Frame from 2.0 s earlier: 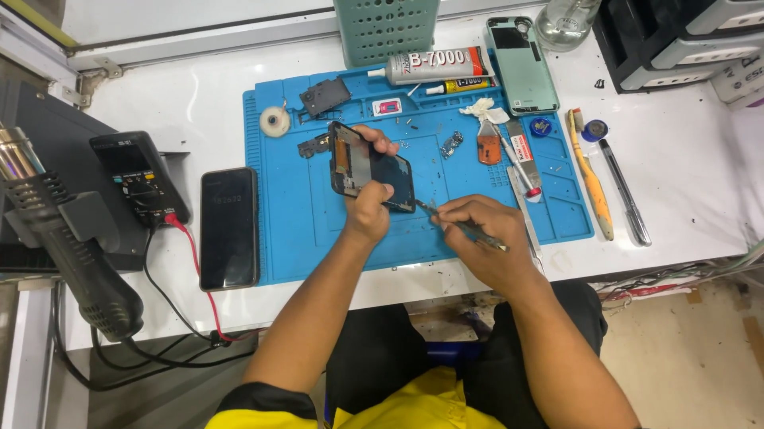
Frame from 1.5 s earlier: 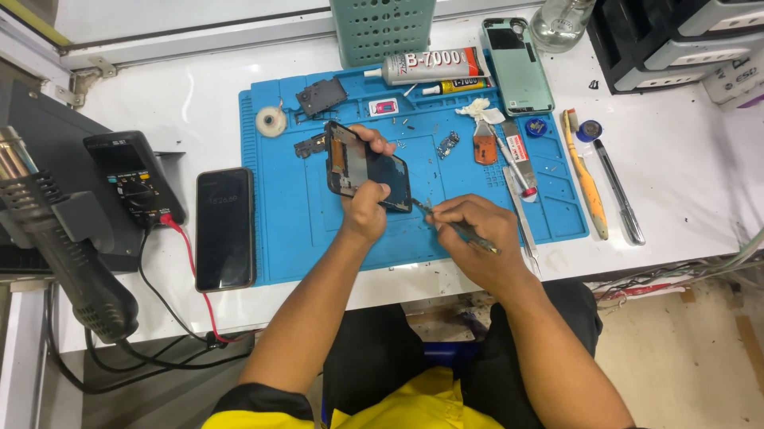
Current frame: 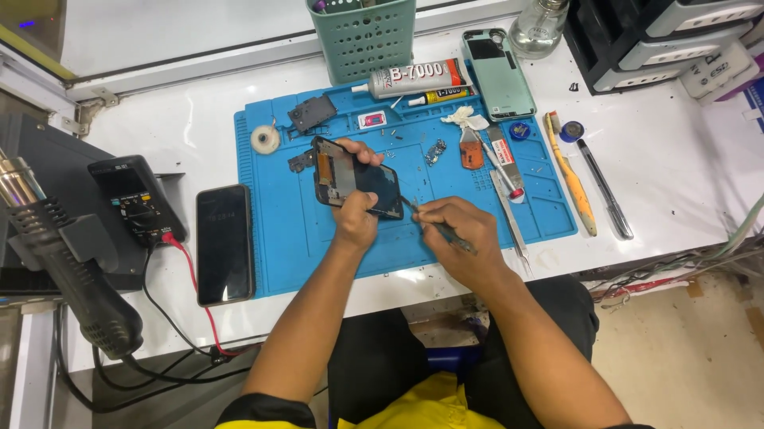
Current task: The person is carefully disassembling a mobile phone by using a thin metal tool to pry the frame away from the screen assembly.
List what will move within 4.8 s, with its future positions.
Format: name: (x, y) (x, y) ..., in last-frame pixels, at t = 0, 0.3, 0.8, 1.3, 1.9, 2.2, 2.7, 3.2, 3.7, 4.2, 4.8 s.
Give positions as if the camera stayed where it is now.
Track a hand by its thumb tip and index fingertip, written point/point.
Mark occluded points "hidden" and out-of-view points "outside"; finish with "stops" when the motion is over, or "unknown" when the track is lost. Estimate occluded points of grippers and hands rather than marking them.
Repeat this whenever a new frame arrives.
opened phone frame with orange flex cable: (357, 179) (357, 179) (358, 178) (355, 175) (358, 183) (358, 182) (357, 181) (356, 180) (358, 180) (353, 180) (360, 197)
thin metal pry tool: (439, 226) (441, 227) (441, 223) (443, 211) (440, 217) (439, 222) (440, 219) (440, 220) (439, 221) (432, 213) (445, 241)
left hand: (374, 198)/(358, 153) (373, 197)/(356, 154) (373, 198)/(358, 152) (367, 196)/(358, 138) (375, 201)/(361, 151) (374, 203)/(363, 156) (372, 198)/(364, 150) (372, 198)/(364, 151) (374, 199)/(368, 155) (369, 196)/(363, 151) (357, 175)/(351, 146)
right hand: (424, 219)/(418, 220) (426, 219)/(419, 220) (428, 212)/(420, 213) (434, 203)/(428, 199) (430, 210)/(424, 207) (424, 214)/(419, 213) (428, 210)/(424, 208) (426, 212)/(423, 210) (426, 215)/(422, 213) (420, 203)/(415, 203) (430, 233)/(426, 237)

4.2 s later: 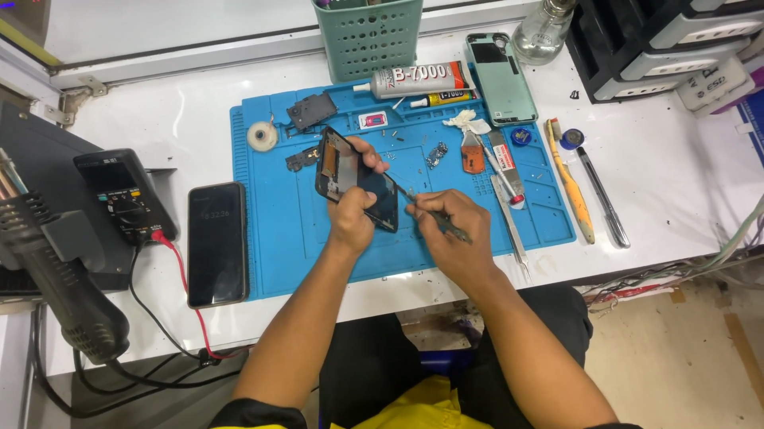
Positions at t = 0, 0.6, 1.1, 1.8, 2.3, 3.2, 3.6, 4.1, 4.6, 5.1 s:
opened phone frame with orange flex cable: (356, 180) (360, 198) (354, 195) (354, 194) (357, 192) (361, 190) stops
thin metal pry tool: (434, 216) (448, 245) (449, 244) (446, 248) (441, 244) (422, 231) (452, 237) (451, 238) (450, 241) (421, 219)
left hand: (371, 197)/(366, 151) (358, 175)/(353, 145) (341, 169)/(325, 125) (346, 178)/(327, 124) (356, 187)/(316, 118) (353, 176)/(326, 124) (355, 176)/(330, 126) stops
right hand: (422, 205)/(417, 205) (432, 237)/(428, 241) (431, 236)/(428, 241) (427, 245)/(419, 244) (420, 239)/(414, 240) (407, 225)/(401, 227) (434, 233)/(427, 233) (437, 234)/(429, 234) (436, 238)/(428, 238) (405, 213)/(400, 213)

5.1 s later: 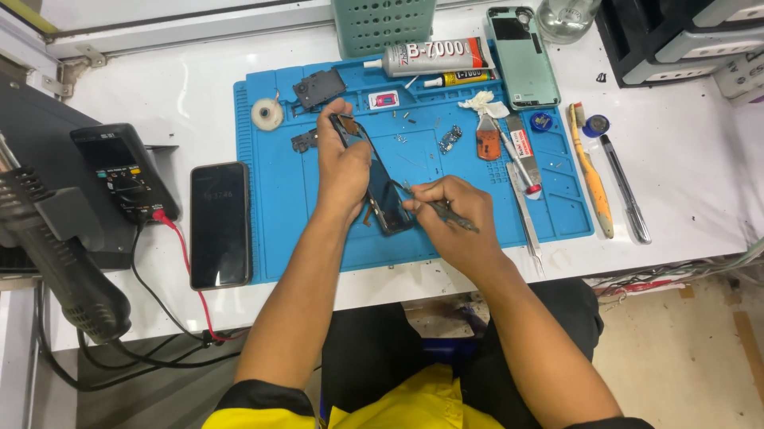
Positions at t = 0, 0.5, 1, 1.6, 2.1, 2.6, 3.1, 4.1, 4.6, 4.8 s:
thin metal pry tool: (434, 206) (411, 172) (414, 176) (404, 158) (455, 254) (409, 171) (400, 156) (450, 251) (415, 178) (401, 153)
right hand: (418, 200)/(413, 200) (401, 168)/(393, 166) (407, 173)/(397, 172) (400, 156)/(389, 153) (442, 250)/(435, 249) (405, 170)/(398, 165) (397, 154)/(388, 148) (438, 240)/(431, 241) (405, 169)/(399, 166) (393, 146)/(384, 140)

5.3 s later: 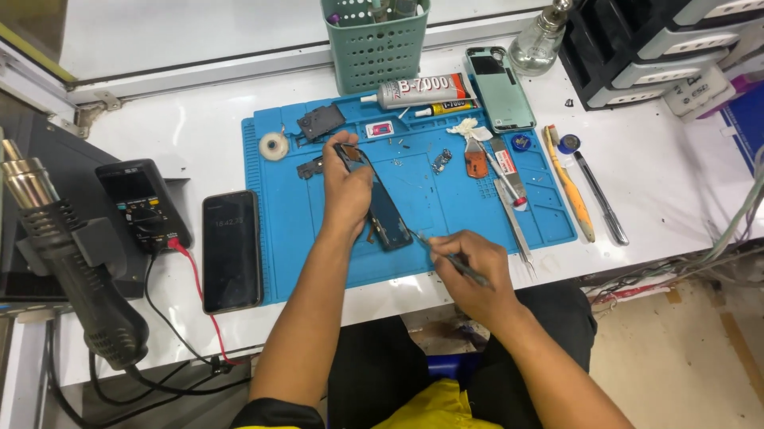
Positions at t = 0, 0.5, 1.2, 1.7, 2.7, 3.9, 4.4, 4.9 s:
opened phone frame with orange flex cable: (375, 197) (373, 196) (374, 196) (376, 197) (376, 198) (390, 204) (402, 205) (429, 199)
thin metal pry tool: (450, 257) (437, 235) (398, 171) (451, 260) (400, 175) (451, 265) (458, 263) (487, 247)
left hand: (367, 181)/(348, 136) (365, 183)/(347, 136) (364, 185)/(344, 136) (364, 179)/(347, 136) (367, 181)/(346, 133) (379, 185)/(378, 117) (392, 188)/(391, 117) (384, 177)/(396, 124)
right hand: (439, 251)/(431, 252) (425, 229)/(420, 228) (388, 167)/(381, 160) (440, 247)/(430, 251) (389, 169)/(383, 162) (409, 234)/(418, 250) (419, 233)/(430, 246) (454, 215)/(471, 236)

